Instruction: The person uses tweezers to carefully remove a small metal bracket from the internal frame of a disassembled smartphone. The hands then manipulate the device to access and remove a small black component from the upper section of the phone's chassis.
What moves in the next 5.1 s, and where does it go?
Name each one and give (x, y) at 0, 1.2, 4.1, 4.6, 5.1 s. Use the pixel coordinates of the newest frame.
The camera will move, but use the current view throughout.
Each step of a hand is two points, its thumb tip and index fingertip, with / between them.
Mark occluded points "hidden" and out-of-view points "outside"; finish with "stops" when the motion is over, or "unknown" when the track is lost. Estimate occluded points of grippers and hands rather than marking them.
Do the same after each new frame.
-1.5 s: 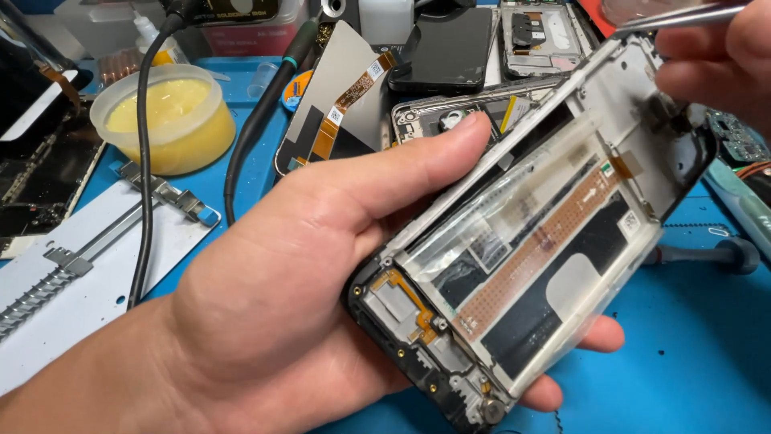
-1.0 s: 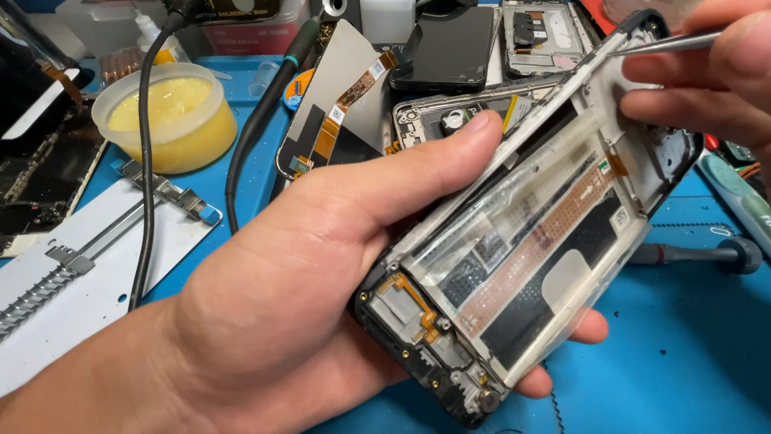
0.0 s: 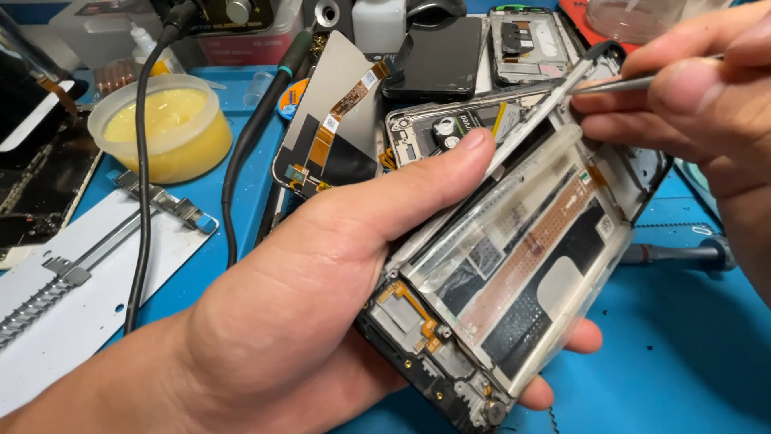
disassembled smartphone chassis: (524, 235) (524, 231) (481, 131) (485, 127) (480, 122)
metal tweezers: (663, 78) (665, 82) hidden hidden (708, 91)
left hand: (306, 277)/(330, 270) (304, 255)/(327, 241) (452, 224)/(455, 125) (462, 211)/(461, 141) (465, 214)/(463, 158)
right hand: (677, 78)/(687, 46) (666, 80)/(643, 61) unknown

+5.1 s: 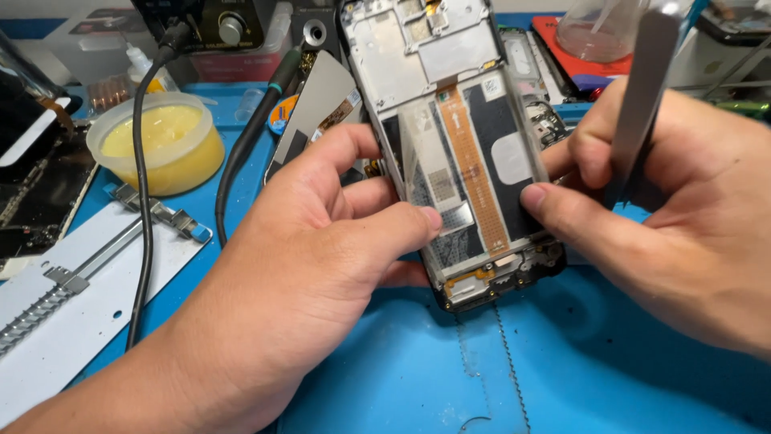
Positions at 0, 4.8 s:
disassembled smartphone chassis: (455, 135) (454, 195)
left hand: (443, 213)/(441, 166) (444, 243)/(473, 189)

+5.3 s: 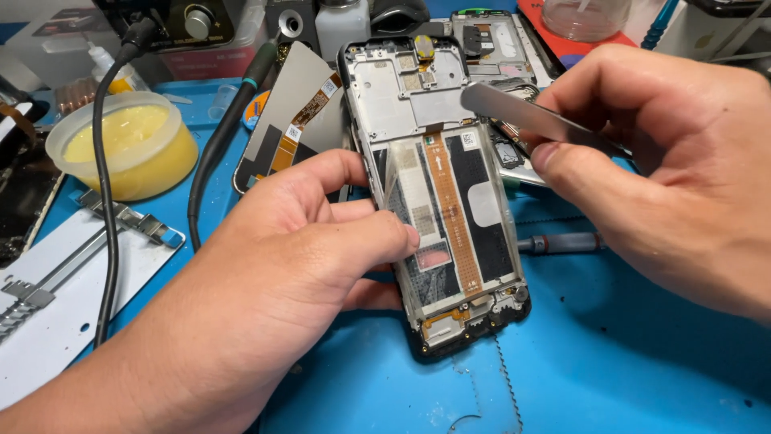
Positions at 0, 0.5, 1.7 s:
disassembled smartphone chassis: (434, 187) (437, 198) (487, 245)
metal tweezers: (542, 123) (522, 145) (575, 117)
left hand: (419, 237)/(446, 190) (427, 233)/(441, 195) (433, 218)/(445, 168)
right hand: (545, 147)/(532, 142) (523, 157)/(525, 145) (532, 236)/(599, 194)

